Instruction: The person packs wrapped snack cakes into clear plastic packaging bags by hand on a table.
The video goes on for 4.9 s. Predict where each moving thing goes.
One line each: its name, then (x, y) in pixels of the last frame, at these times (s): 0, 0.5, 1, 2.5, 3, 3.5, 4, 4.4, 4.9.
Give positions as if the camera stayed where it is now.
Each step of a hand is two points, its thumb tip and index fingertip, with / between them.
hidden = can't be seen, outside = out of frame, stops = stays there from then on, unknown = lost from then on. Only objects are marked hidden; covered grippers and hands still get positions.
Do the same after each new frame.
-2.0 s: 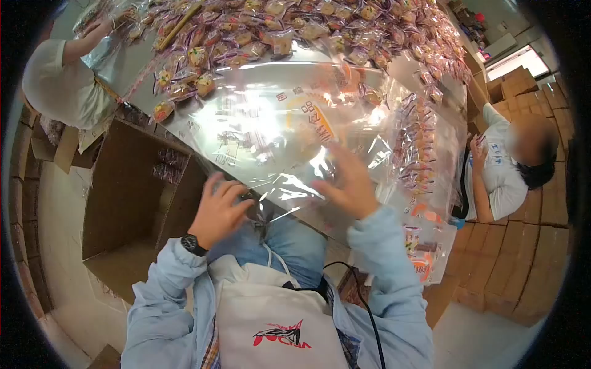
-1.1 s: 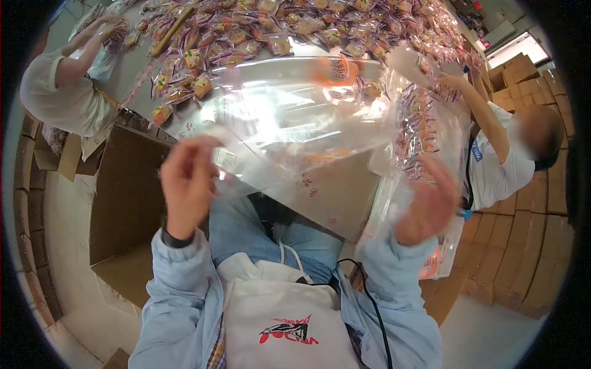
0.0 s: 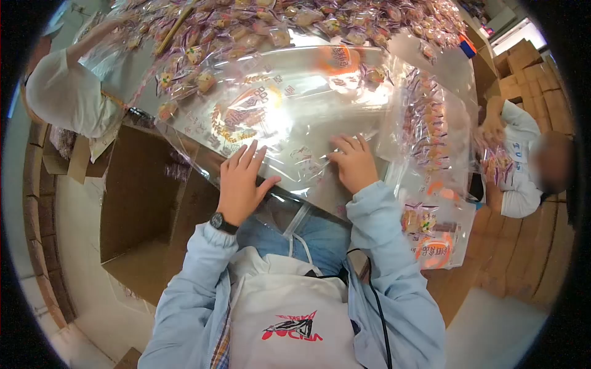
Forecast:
clear printed plastic packaging bag: (263, 138) (285, 137) (285, 110) (289, 111) (289, 108) (289, 106) (282, 100) (278, 105) (279, 105)
left hand: (275, 170)/(265, 153) (247, 132)/(245, 128) (293, 149)/(289, 144) (303, 149)/(299, 134) (301, 145)/(299, 129) (302, 146)/(298, 129) (299, 144)/(299, 134) (281, 128)/(280, 120) (296, 126)/(295, 113)
right hand: (336, 165)/(326, 150) (329, 180)/(330, 159) (302, 124)/(299, 99) outside outside (320, 17)/outside (339, 12)/(339, 1) (384, 45)/(394, 30) (334, 158)/(327, 140)

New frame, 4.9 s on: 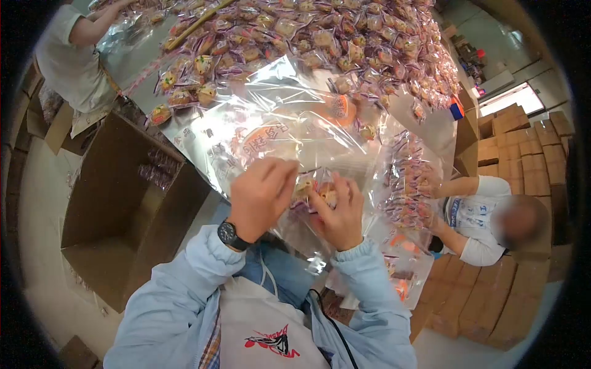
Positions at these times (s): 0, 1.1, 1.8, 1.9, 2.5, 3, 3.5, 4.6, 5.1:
clear printed plastic packaging bag: (282, 152) (280, 151) (265, 146) (259, 146) (256, 146) (246, 146) (233, 144) (236, 144) (238, 143)
wrapped snack cake: hidden hidden (232, 148) (226, 153) (244, 158) (213, 144) (190, 142) (183, 142) (189, 143)
left hand: (292, 176)/(295, 164) (299, 225)/(285, 188) (280, 218)/(284, 203) (276, 219)/(279, 203) (263, 214)/(265, 201) (260, 210)/(261, 198) (261, 212)/(260, 204) (204, 156)/(190, 134) (204, 155)/(183, 130)
right hand: (316, 206)/(313, 190) (311, 175)/(308, 155) (244, 152)/(243, 145) (239, 157)/(236, 143) (242, 132)/(241, 134) (219, 160)/(219, 135) (199, 154)/(195, 130) (202, 163)/(189, 143) (266, 150)/(272, 127)

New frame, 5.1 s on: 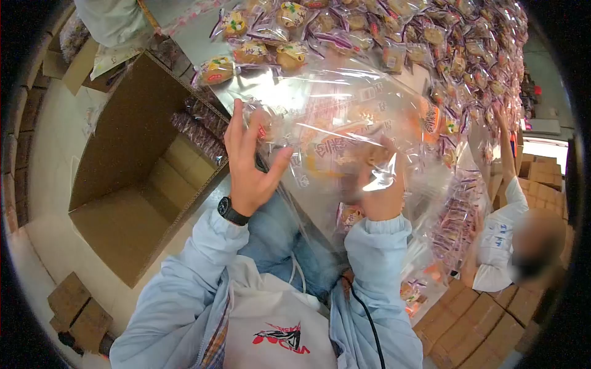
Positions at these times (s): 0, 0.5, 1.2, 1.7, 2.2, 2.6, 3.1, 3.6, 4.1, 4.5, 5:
wrapped snack cake: (266, 129) (263, 132) (263, 129) (256, 128) (255, 121) (252, 122) (255, 124) (257, 123) (258, 123) (255, 116) (255, 116)
wrapped snack cake: (377, 157) (298, 129) (330, 140) (280, 110) (291, 104) (291, 104) (291, 104) (291, 104) (291, 104) (282, 106) (279, 110)
wrapped snack cake: (397, 207) (397, 207) (397, 207) (397, 207) (389, 200) (334, 172) (350, 146) (338, 135) (337, 105) (311, 109) (308, 108)
left hand: (285, 150)/(261, 108) (281, 155)/(256, 112) (285, 156)/(250, 111) (281, 147)/(243, 106) (270, 153)/(235, 117) (268, 157)/(236, 119) (271, 155)/(241, 119) (270, 154)/(243, 118) (270, 154)/(242, 118) (274, 146)/(242, 110) (277, 144)/(243, 108)
right hand: (363, 161)/(380, 137) (300, 154)/(310, 111) (306, 137)/(322, 116) (288, 134)/(298, 100) (377, 210)/(401, 193) (352, 180)/(366, 167) (343, 149)/(363, 125) (324, 139)/(343, 122) (334, 117)/(356, 108) (290, 134)/(304, 98) (291, 134)/(297, 102)

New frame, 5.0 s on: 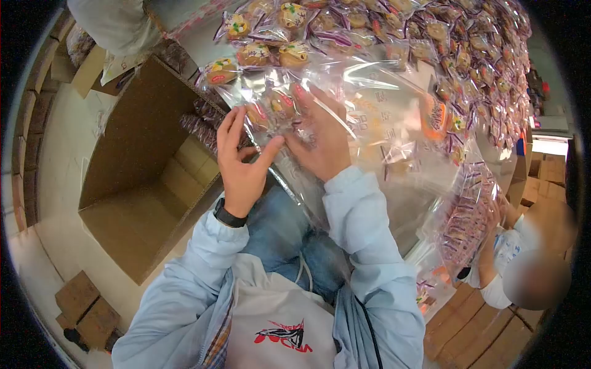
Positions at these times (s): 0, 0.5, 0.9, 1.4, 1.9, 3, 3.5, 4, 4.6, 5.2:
clear printed plastic packaging bag: (332, 138) (328, 148) (331, 147) (327, 149) (325, 139) (324, 133) (328, 140) (330, 139) (329, 139) (348, 158)
wrapped snack cake: (257, 114) (252, 116) (254, 115) (259, 119) (260, 114) (250, 112) (251, 114) (253, 114) (254, 112) (286, 125)
wrapped snack cake: (281, 108) (281, 102) (281, 102) (281, 102) (281, 102) (281, 102) (281, 102) (281, 102) (281, 102) (314, 116)
wrapped snack cake: (305, 103) (317, 94) (317, 94) (317, 94) (317, 94) (317, 94) (317, 94) (317, 94) (317, 94) (340, 113)
wrapped snack cake: (356, 223) (356, 223) (355, 191) (361, 126) (318, 110) (318, 86) (324, 85) (324, 85) (324, 85) (357, 120)
wrapped snack cake: (399, 159) (399, 159) (399, 159) (399, 159) (399, 159) (399, 159) (403, 153) (355, 86) (352, 93) (380, 132)
left hand: (278, 141)/(245, 107) (257, 140)/(238, 115) (259, 141)/(241, 114) (264, 144)/(244, 115) (268, 135)/(242, 107) (261, 130)/(236, 103) (258, 134)/(232, 107) (260, 135)/(239, 107) (258, 130)/(239, 99) (301, 145)/(272, 110)
right hand: (293, 132)/(298, 99) (335, 150)/(354, 115) (346, 217)/(369, 179) (347, 129)/(365, 118) (309, 131)/(329, 108) (309, 113)/(331, 80) (381, 155)/(404, 132) (354, 108)/(368, 88) (346, 113)/(357, 85) (355, 135)/(386, 111)

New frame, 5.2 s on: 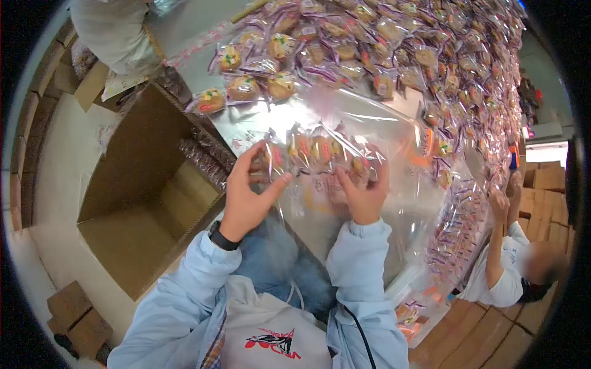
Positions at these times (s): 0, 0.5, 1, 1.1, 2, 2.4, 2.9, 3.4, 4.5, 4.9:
clear printed plastic packaging bag: (332, 189) (338, 189) (329, 186) (329, 186) (325, 184) (328, 181) (324, 181) (321, 181) (310, 176) (314, 184)
wrapped snack cake: (274, 159) (281, 154) (276, 151) (274, 151) (270, 147) (270, 145) (267, 143) (265, 144) (261, 144) (270, 165)
wrapped snack cake: (300, 150) (310, 161) (310, 161) (310, 161) (310, 161) (300, 152) stops
wrapped snack cake: (321, 150) (333, 159) (332, 161) (332, 161) (332, 161) (321, 158) (330, 149) stops
wrapped snack cake: (342, 152) (346, 144) (345, 141) (344, 139) (334, 139) (346, 133) (346, 133) (346, 133) (330, 124) (331, 143)
wrapped snack cake: (360, 166) (373, 151) (370, 147) (370, 147) (362, 137) (365, 133) (363, 131) (367, 128) (353, 120) (356, 144)
left hand: (287, 178)/(262, 144) (299, 187)/(273, 143) (273, 178)/(260, 145) (274, 181)/(265, 149) (277, 183)/(263, 150) (273, 180)/(262, 148) (270, 177)/(261, 147) (266, 175)/(259, 147) (262, 179)/(257, 156) (288, 142)/(287, 118)
right hand: (340, 167)/(370, 143) (359, 162)/(384, 139) (337, 172)/(385, 145) (334, 168)/(385, 143) (338, 155)/(370, 139) (304, 175)/(312, 155) (349, 158)/(370, 142) (363, 147)/(384, 143) (354, 135)/(367, 120) (353, 163)/(371, 144)

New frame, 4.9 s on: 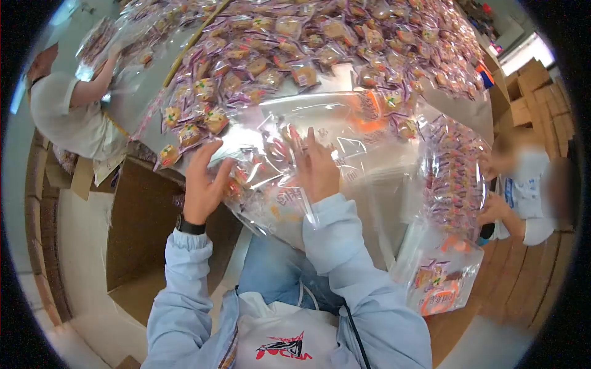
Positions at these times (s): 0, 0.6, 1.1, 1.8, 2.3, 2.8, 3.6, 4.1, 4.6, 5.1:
clear printed plastic packaging bag: (291, 189) (309, 195) (306, 185) (306, 185) (306, 185) (306, 185) (306, 185) (306, 185) (305, 200) (303, 212)
handful of wrapped snack cakes: hidden hidden hidden (416, 40) (385, 19) (369, 46) (364, 48) (436, 114) (364, 299) (349, 286)
left hand: (228, 163)/(220, 144) (217, 242)/(218, 238) (275, 263)/(272, 252) (273, 261)/(267, 251) (273, 260)/(268, 252) (273, 261)/(268, 250) (273, 259)/(268, 253) (310, 276)/(293, 256) (292, 267)/(294, 265) (289, 269)/(288, 267)
right hand: (298, 155)/(306, 132) (381, 298)/(381, 292) (378, 103)/(407, 85) (413, 43)/(430, 27) (371, 33)/(378, 12) (371, 63)/(371, 35) (375, 57)/(363, 33) (440, 108)/(440, 91) (363, 316)/(350, 297) (363, 292)/(342, 276)

